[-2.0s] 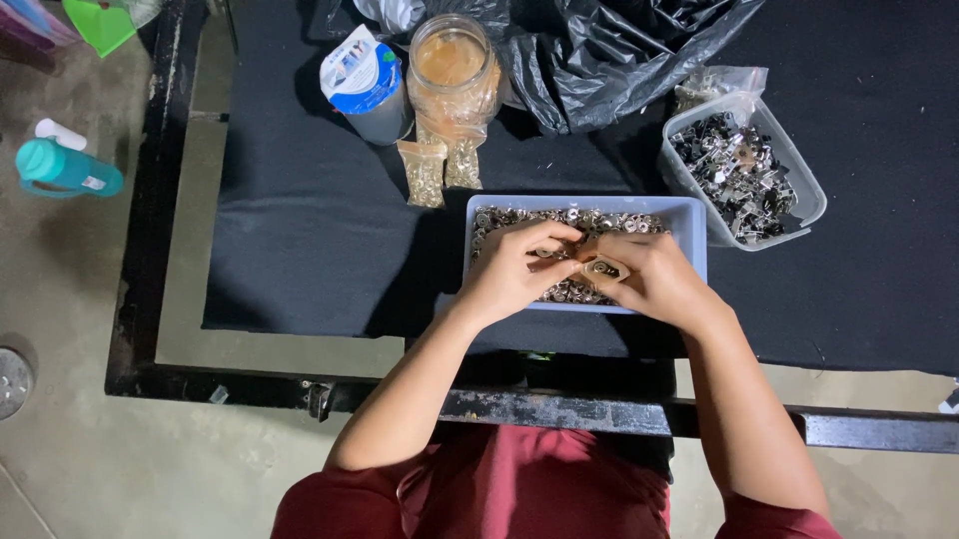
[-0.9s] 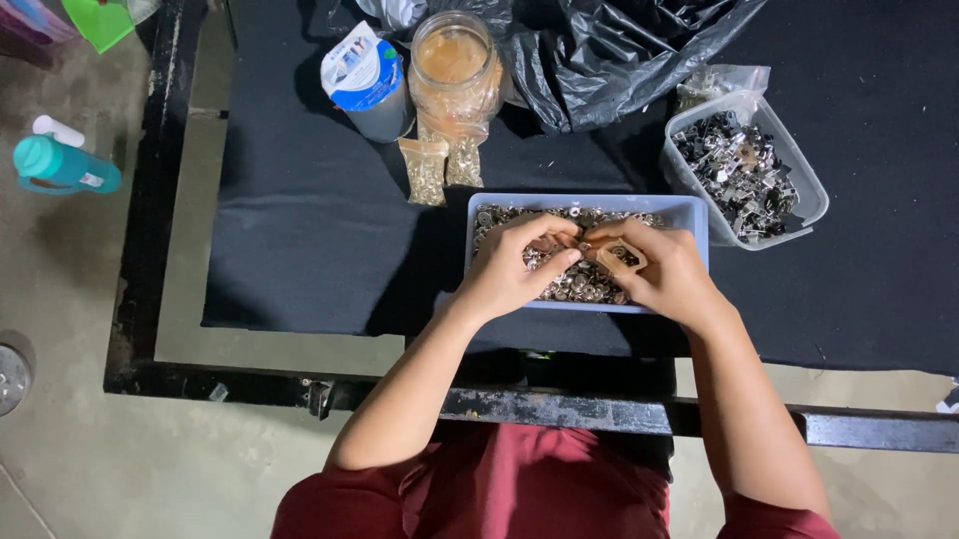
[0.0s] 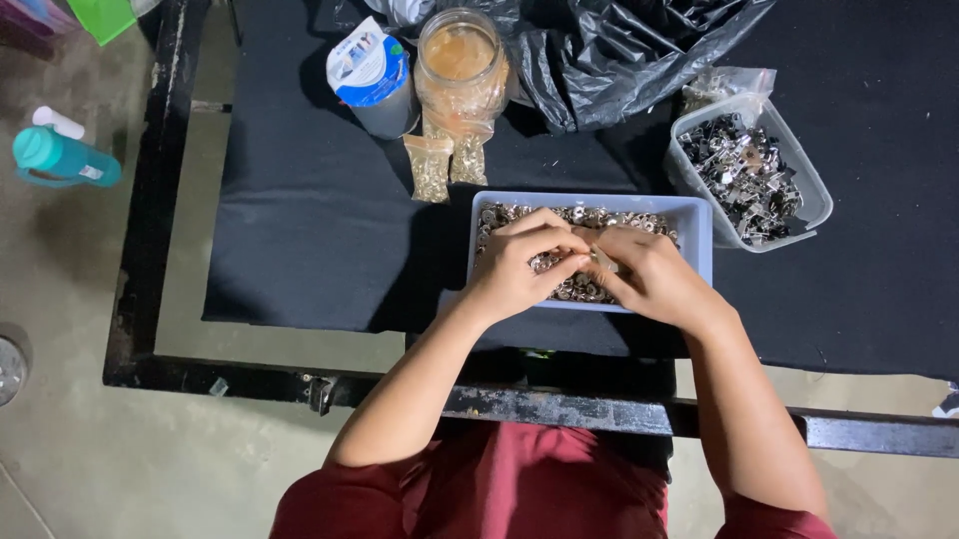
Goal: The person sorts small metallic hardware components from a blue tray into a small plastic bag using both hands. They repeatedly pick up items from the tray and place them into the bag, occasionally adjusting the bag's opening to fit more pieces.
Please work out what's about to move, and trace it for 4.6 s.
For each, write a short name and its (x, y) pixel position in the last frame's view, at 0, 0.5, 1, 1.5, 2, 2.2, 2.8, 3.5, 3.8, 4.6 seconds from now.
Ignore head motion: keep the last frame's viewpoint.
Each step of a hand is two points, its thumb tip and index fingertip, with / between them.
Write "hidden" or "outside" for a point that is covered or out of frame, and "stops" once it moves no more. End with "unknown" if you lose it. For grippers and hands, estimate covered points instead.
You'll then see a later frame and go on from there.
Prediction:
small clear plastic zip bag: (605, 259) (612, 236) (602, 256) (612, 255) (619, 251) (620, 251) (613, 263) (617, 255) (616, 256) (600, 251)
left hand: (584, 255)/(586, 253) (568, 237)/(577, 224) (569, 259)/(573, 238) (571, 244)/(576, 241) (574, 251)/(577, 244) (575, 254)/(578, 248) (581, 263)/(584, 256) (579, 263)/(588, 260) (578, 257)/(585, 255) (583, 254)/(586, 251)
right hand: (585, 264)/(593, 268) (603, 265)/(609, 231) (592, 275)/(587, 235) (595, 270)/(593, 250) (597, 257)/(600, 248) (596, 259)/(599, 253) (596, 266)/(589, 256) (597, 272)/(592, 255) (594, 263)/(595, 254) (592, 269)/(591, 245)

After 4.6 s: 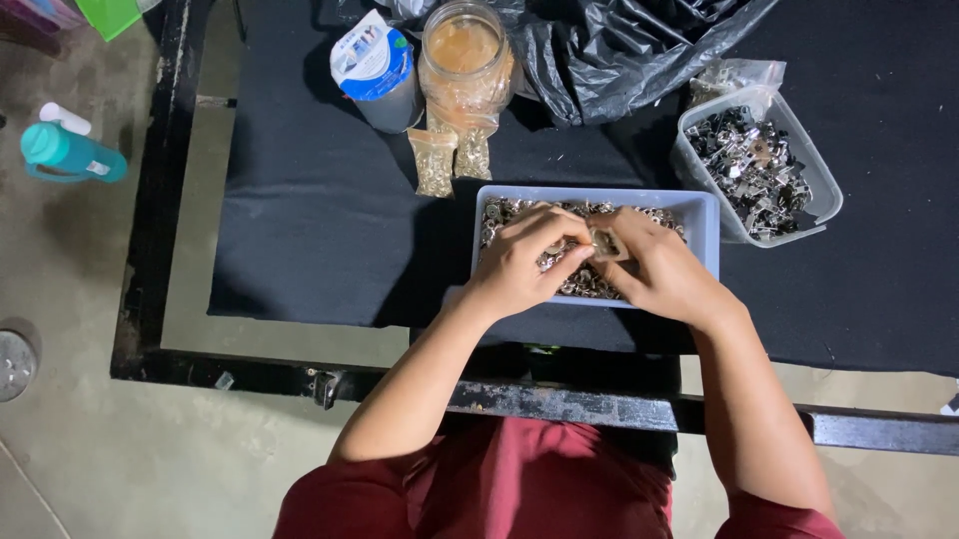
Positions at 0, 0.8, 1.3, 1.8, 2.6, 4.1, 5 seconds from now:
small clear plastic zip bag: (605, 246) (644, 222) (603, 253) (628, 247) (623, 249) (623, 247) (728, 226)
left hand: (588, 248)/(591, 245) (560, 244)/(554, 222) (560, 256)/(571, 241) (566, 244)/(578, 237) (570, 245)/(577, 238) (564, 256)/(570, 244) (551, 226)/(570, 210)
right hand: (597, 263)/(596, 239) (615, 229)/(636, 231) (589, 271)/(584, 237) (596, 252)/(604, 238) (593, 249)/(606, 244) (594, 247)/(609, 253) (687, 181)/(677, 195)

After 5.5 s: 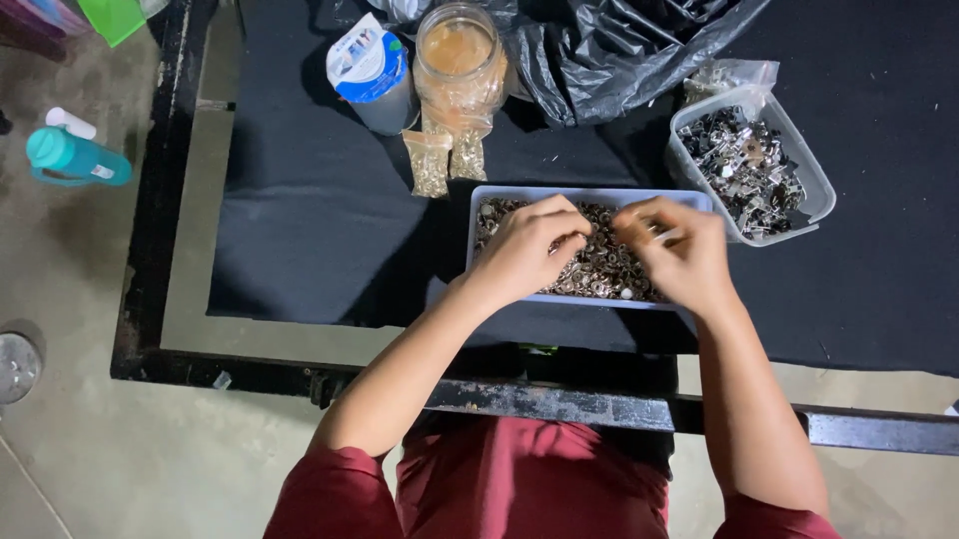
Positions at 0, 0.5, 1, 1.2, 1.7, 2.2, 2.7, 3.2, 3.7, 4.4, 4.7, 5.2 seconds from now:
small clear plastic zip bag: (659, 232) (627, 240) (628, 243) (627, 243) (632, 244) (627, 242) (599, 243) (600, 243) (580, 225) (557, 209) stops
left hand: (575, 237)/(588, 233) (586, 245)/(597, 223) (586, 252)/(599, 225) (586, 253)/(600, 230) (583, 252)/(594, 236) (568, 230)/(582, 224) (581, 235)/(592, 228) (590, 246)/(597, 225) (573, 247)/(587, 214) (565, 220)/(569, 210) (568, 215)/(570, 200) (566, 212)/(566, 196)
right hand: (618, 215)/(617, 218) (591, 247)/(595, 243) (593, 253)/(592, 248) (594, 257)/(592, 252) (599, 250)/(593, 248) (602, 262)/(598, 242) (593, 255)/(594, 238) (587, 253)/(595, 240) (595, 242)/(607, 204) (583, 262)/(578, 250) (591, 244)/(585, 232) (571, 275)/(563, 251)

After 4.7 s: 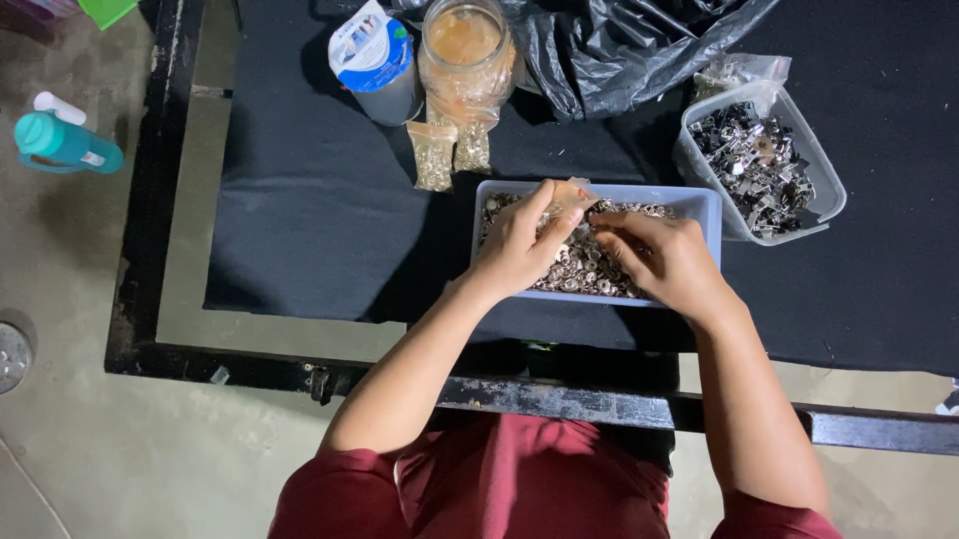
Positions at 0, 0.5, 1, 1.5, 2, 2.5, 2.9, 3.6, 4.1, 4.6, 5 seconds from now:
small clear plastic zip bag: (565, 205) (562, 202) (564, 203) (566, 204) (566, 206) (566, 221) (576, 237) (589, 229) (551, 195) (515, 166) (510, 172)
left hand: (578, 212)/(580, 198) (576, 209)/(576, 194) (579, 213)/(577, 198) (580, 216)/(578, 200) (580, 215)/(577, 199) (593, 238)/(582, 214) (593, 254)/(594, 227) (589, 246)/(598, 219) (570, 215)/(574, 187) (523, 171)/(536, 152) (515, 176)/(533, 158)
right hand: (600, 242)/(594, 230) (580, 275)/(572, 250) (589, 269)/(583, 250) (604, 246)/(598, 230) (599, 254)/(600, 243) (601, 242)/(601, 232) (604, 246)/(600, 239) (619, 223)/(620, 220) (600, 236)/(599, 213) (506, 271)/(505, 239) (538, 270)/(524, 263)

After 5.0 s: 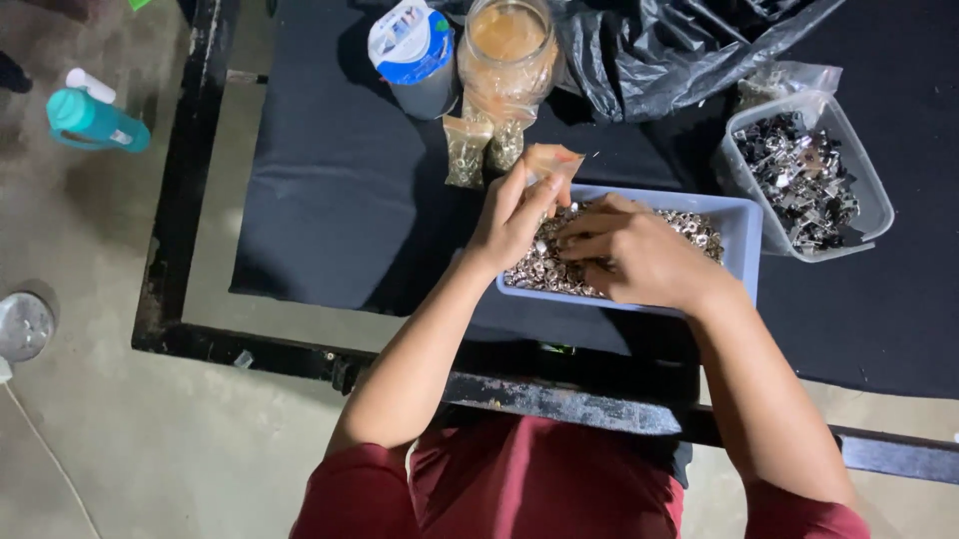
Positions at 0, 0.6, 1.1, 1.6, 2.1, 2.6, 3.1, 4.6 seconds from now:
small clear plastic zip bag: (550, 169) (551, 172) (576, 189) (585, 191) (583, 190) (594, 207) (590, 229) (518, 171)
left hand: (556, 173)/(574, 156) (565, 178)/(577, 159) (592, 202)/(586, 185) (599, 208)/(590, 193) (602, 198)/(590, 183) (610, 228)/(604, 202) (611, 246)/(600, 222) (528, 160)/(540, 148)
right hand: (571, 271)/(557, 262) (531, 259)/(531, 248) (585, 258)/(577, 245) (608, 236)/(598, 228) (624, 233)/(618, 220) (636, 221)/(635, 208) (622, 228)/(624, 229) (519, 260)/(528, 241)

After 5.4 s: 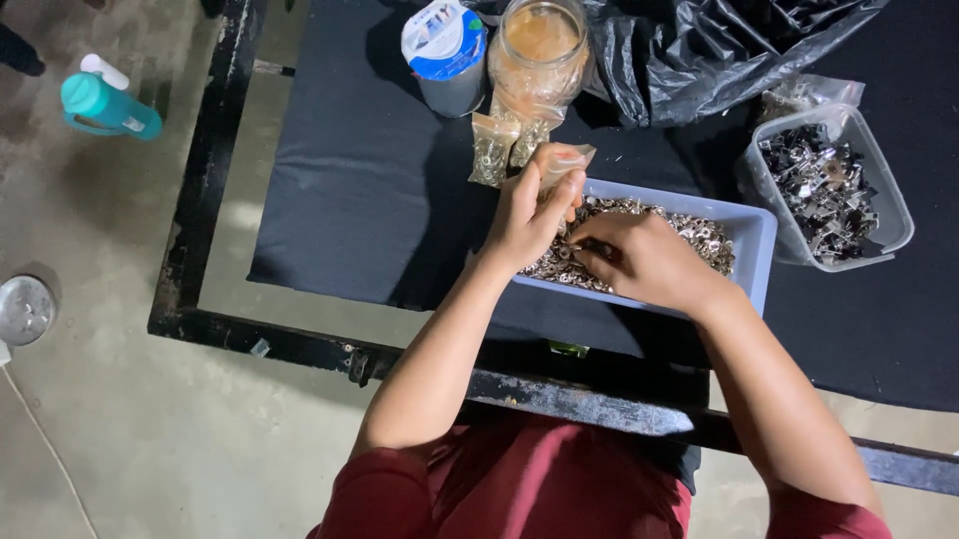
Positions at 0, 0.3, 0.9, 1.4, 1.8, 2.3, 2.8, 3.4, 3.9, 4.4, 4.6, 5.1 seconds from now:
small clear plastic zip bag: (560, 169) (581, 195) (622, 252) (619, 248) (621, 249) (620, 254) (615, 252) (597, 224) (596, 220) (616, 233) (626, 244) (602, 211)
left hand: (577, 175)/(583, 163) (622, 225)/(601, 186) (649, 257)/(651, 244) (654, 255)/(656, 247) (653, 253)/(655, 248) (650, 258)/(655, 249) (645, 261)/(649, 247) (631, 225)/(630, 216) (635, 226)/(629, 216) (649, 256)/(639, 238) (647, 269)/(638, 244) (625, 221)/(631, 196)
right hand: (583, 257)/(575, 248) (628, 259)/(629, 245) (643, 249)/(645, 253) (644, 249)/(647, 251) (644, 246)/(643, 246) (648, 254)/(646, 257) (649, 256)/(646, 258) (661, 236)/(652, 236) (630, 252)/(626, 236) (658, 234)/(661, 225) (654, 243)/(656, 239) (626, 250)/(630, 232)

